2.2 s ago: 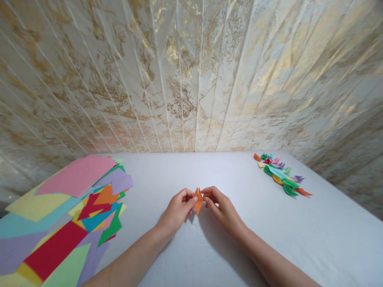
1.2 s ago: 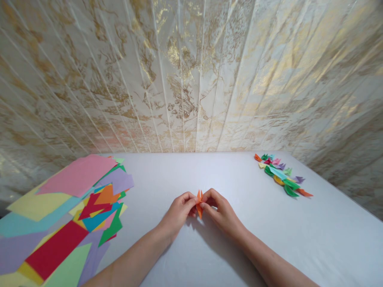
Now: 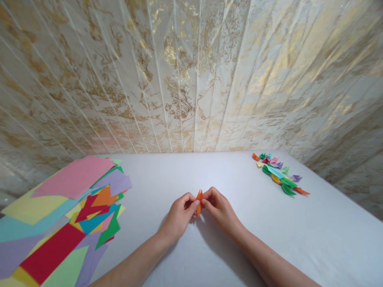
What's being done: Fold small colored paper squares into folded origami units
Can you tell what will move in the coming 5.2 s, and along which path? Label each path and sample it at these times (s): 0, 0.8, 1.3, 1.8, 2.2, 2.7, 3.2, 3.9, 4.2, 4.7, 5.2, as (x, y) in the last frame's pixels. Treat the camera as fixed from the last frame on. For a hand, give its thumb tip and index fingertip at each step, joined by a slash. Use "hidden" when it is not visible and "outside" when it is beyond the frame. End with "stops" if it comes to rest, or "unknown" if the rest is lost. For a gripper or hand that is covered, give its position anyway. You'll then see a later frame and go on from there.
left hand: (201, 200)/(198, 209) (200, 199)/(196, 206) (197, 197)/(193, 203) (200, 197)/(200, 200) (198, 195)/(198, 203) (200, 197)/(200, 205) (200, 196)/(200, 204) (203, 199)/(203, 203) (203, 200)/(204, 203) (204, 200)/(199, 207) (204, 201)/(199, 206)
right hand: (202, 200)/(205, 202) (199, 202)/(202, 209) (200, 199)/(204, 203) (201, 207)/(198, 205) (206, 206)/(197, 203) (203, 206)/(200, 206) (201, 208)/(199, 210) (201, 198)/(200, 204) stops

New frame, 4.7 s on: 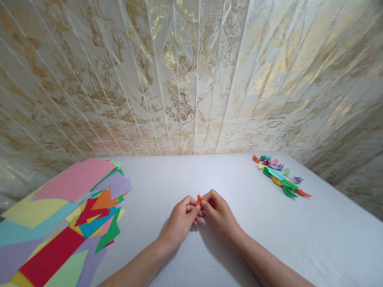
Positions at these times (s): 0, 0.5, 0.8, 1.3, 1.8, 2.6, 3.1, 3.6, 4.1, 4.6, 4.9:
left hand: (204, 203)/(199, 209) (205, 204)/(199, 209) (202, 200)/(198, 207) (203, 202)/(198, 208) (204, 203)/(198, 210) (203, 201)/(198, 211) (200, 208)/(199, 215) (202, 205)/(197, 219) (202, 202)/(199, 212) stops
right hand: (201, 199)/(204, 206) (200, 202)/(202, 207) (201, 202)/(201, 198) (200, 204)/(202, 206) (199, 204)/(202, 205) (203, 205)/(201, 205) (200, 204)/(201, 209) (201, 200)/(199, 208) (199, 206)/(201, 209) (200, 202)/(201, 207) (201, 200)/(203, 210)

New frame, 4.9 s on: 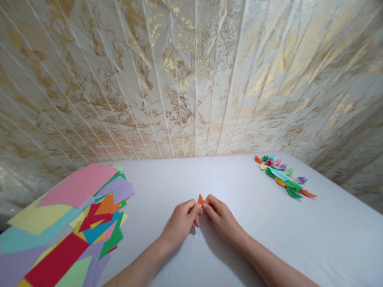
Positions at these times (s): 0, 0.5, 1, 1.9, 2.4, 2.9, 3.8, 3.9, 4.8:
left hand: (202, 204)/(201, 217) (196, 206)/(204, 205) (199, 218)/(209, 207) (200, 219)/(209, 209) (200, 220)/(210, 206) (200, 220)/(209, 205) (201, 219)/(210, 206) stops
right hand: (203, 203)/(206, 214) (210, 202)/(211, 208) (212, 209)/(205, 207) (217, 221)/(210, 217) (213, 195)/(206, 193) (213, 197)/(206, 198) (210, 202)/(207, 204) stops

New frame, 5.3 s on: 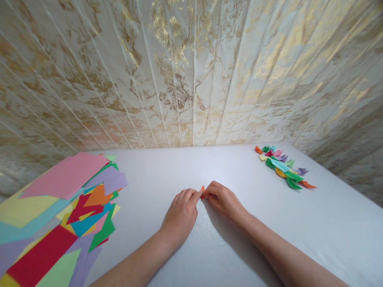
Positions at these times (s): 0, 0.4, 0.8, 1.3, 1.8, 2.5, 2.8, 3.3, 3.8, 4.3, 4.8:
left hand: (191, 206)/(206, 193) (191, 207)/(205, 193) (191, 207)/(205, 192) (199, 213)/(208, 201) (200, 212)/(205, 198) (199, 214)/(204, 198) (199, 213)/(205, 198) (199, 208)/(205, 196) (200, 208)/(205, 196) (195, 196)/(197, 198) (196, 198)/(196, 198)
right hand: (209, 196)/(202, 199) (214, 198)/(200, 201) (218, 194)/(205, 197) (214, 194)/(202, 199) (213, 195)/(201, 199) (214, 202)/(204, 202) (216, 205)/(207, 203) (211, 190)/(204, 182) (209, 184)/(205, 181) (204, 185)/(199, 185) (204, 196)/(198, 188)

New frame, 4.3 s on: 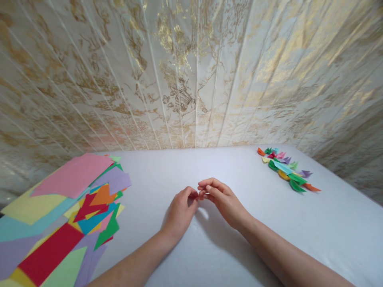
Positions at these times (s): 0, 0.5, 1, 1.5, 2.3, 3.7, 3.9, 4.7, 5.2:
left hand: (197, 197)/(199, 199) (199, 199)/(199, 199) (199, 204)/(203, 203) (202, 212)/(207, 204) (202, 213)/(207, 205) (199, 212)/(207, 204) (199, 212)/(206, 204) stops
right hand: (206, 187)/(201, 187) (206, 197)/(200, 189) (207, 197)/(202, 196) (208, 196)/(201, 194) (210, 198)/(206, 200) (212, 199)/(206, 203) (212, 199)/(207, 203) (209, 219)/(208, 206) (209, 219)/(207, 202)

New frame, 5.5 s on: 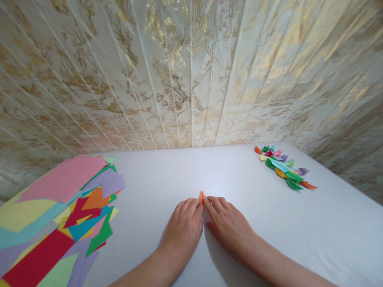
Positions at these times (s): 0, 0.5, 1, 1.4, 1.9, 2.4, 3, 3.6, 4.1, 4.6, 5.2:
small orange folded origami paper: (202, 198) (202, 197) (203, 198) (202, 201) (203, 199) (203, 202) (204, 207) (204, 207) (204, 207) stops
left hand: (197, 218)/(207, 207) (195, 219)/(206, 204) (194, 212)/(202, 205) (197, 205)/(198, 203) (196, 204)/(200, 204) (196, 205)/(199, 206) (192, 206)/(197, 204) (199, 207)/(203, 207) (199, 206)/(202, 209) stops
right hand: (210, 219)/(203, 202) (212, 213)/(202, 201) (216, 205)/(205, 200) (210, 200)/(204, 200) (209, 202)/(204, 198) (211, 206)/(203, 203) (220, 208)/(205, 198) (212, 204)/(209, 201) (208, 206)/(206, 210) stops

